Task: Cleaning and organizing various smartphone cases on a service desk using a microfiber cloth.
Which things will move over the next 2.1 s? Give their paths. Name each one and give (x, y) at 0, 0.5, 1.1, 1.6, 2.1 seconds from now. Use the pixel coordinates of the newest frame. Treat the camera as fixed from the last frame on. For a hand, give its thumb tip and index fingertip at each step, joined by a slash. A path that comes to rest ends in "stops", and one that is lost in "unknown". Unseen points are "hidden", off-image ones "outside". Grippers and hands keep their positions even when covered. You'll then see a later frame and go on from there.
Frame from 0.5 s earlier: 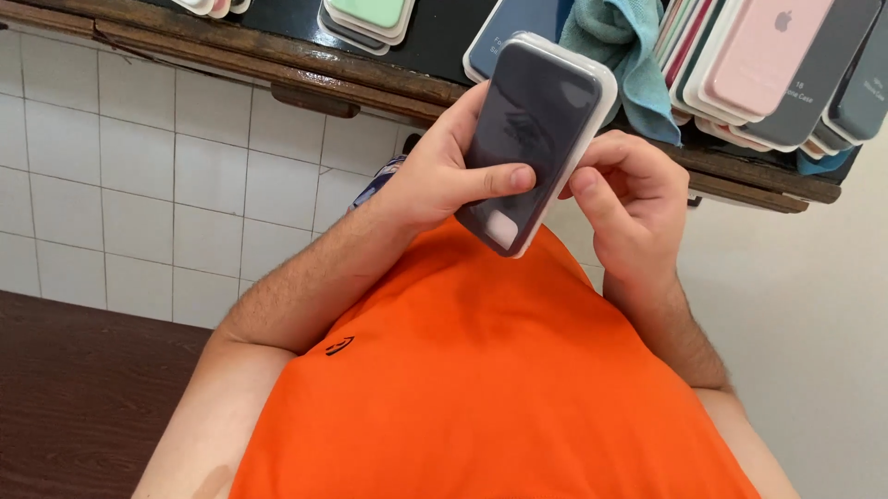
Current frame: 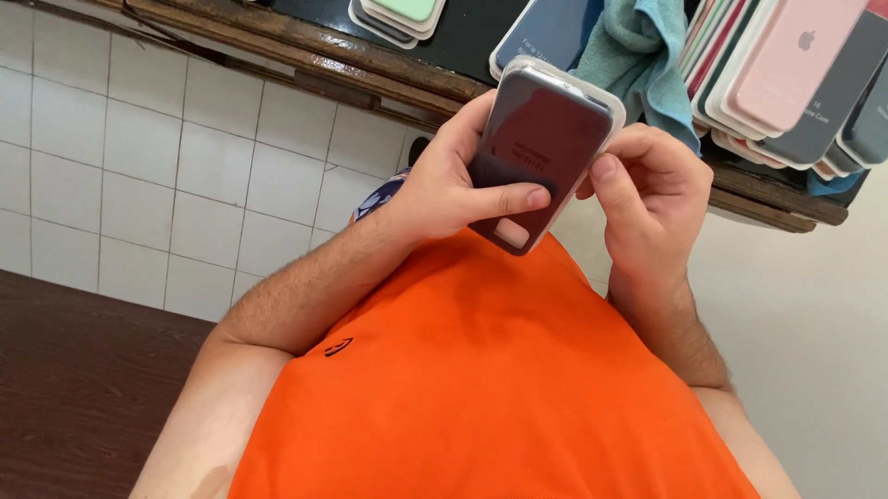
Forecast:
dark phone case in clear packaging: (541, 152) (445, 147) outside outside outside
left hand: (542, 195)/(541, 110) (457, 157)/(450, 112) outside outside outside
right hand: (601, 152)/(585, 163) (497, 140)/(490, 150) outside outside unknown

